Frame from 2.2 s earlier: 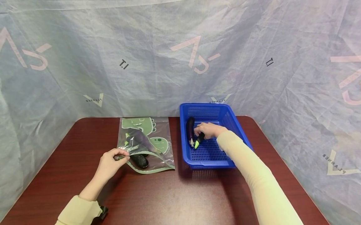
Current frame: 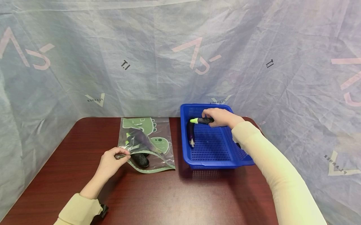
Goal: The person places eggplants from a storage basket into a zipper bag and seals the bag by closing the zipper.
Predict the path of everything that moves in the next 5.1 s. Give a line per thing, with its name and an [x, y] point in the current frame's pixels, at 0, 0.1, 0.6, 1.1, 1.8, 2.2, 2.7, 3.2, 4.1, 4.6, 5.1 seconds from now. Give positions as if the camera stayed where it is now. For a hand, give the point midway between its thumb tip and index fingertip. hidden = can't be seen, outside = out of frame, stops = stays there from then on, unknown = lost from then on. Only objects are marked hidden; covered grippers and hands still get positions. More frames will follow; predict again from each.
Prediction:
dark eggplant with bright green stem: [210, 121] [210, 121] [207, 119] [202, 120] [192, 125] [188, 128] [184, 134] [180, 140] [174, 153] [169, 160] [165, 166]
right hand: [207, 122] [206, 122] [204, 120] [197, 120] [188, 125] [184, 128] [180, 134] [177, 140] [171, 153] [166, 160] [162, 165]

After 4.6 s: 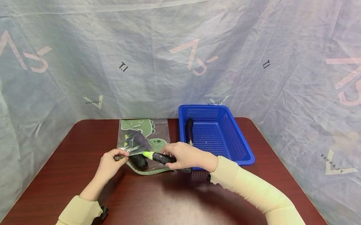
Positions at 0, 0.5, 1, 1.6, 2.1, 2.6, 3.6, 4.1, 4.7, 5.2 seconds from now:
dark eggplant with bright green stem: [168, 161] [164, 166] [163, 170] [161, 173] [160, 173] [158, 175] [155, 174] stops
right hand: [165, 160] [161, 165] [158, 169] [156, 173] [154, 173] [153, 175] [152, 172] [150, 173] [158, 181] [162, 183]

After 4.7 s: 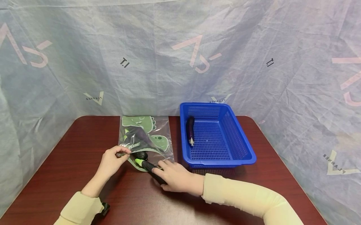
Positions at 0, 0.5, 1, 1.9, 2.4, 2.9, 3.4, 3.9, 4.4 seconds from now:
dark eggplant with bright green stem: [154, 172] [154, 172] [153, 171] [148, 168] [145, 166] [141, 159] [141, 156] stops
right hand: [158, 179] [162, 181] [162, 181] [153, 177] [148, 175] [149, 171] stops

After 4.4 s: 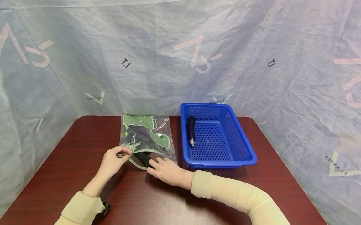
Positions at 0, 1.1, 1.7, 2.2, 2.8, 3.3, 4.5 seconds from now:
dark eggplant with bright green stem: [141, 154] [140, 151] [141, 147] stops
right hand: [152, 171] [145, 164] [146, 160] [148, 162] [148, 166] [153, 167] [173, 139]

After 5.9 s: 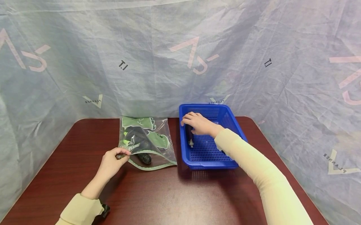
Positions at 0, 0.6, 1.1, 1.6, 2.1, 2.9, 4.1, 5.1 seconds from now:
purple eggplant with pale stem: [189, 132] [189, 132] [189, 131] [191, 132] [195, 133] [202, 133] [206, 133] [206, 131]
right hand: [188, 129] [190, 132] [192, 137] [192, 138] [194, 138] [201, 137] [201, 135] [201, 130]

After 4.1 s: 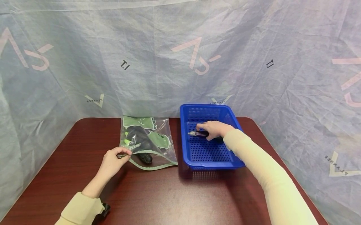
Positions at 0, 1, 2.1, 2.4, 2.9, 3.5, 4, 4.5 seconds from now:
purple eggplant with pale stem: [208, 134] [208, 131] [204, 125] [201, 124] [197, 124] [190, 131] [183, 140] [173, 150]
right hand: [202, 136] [202, 131] [197, 121] [194, 120] [189, 120] [182, 126] [175, 136] [165, 146]

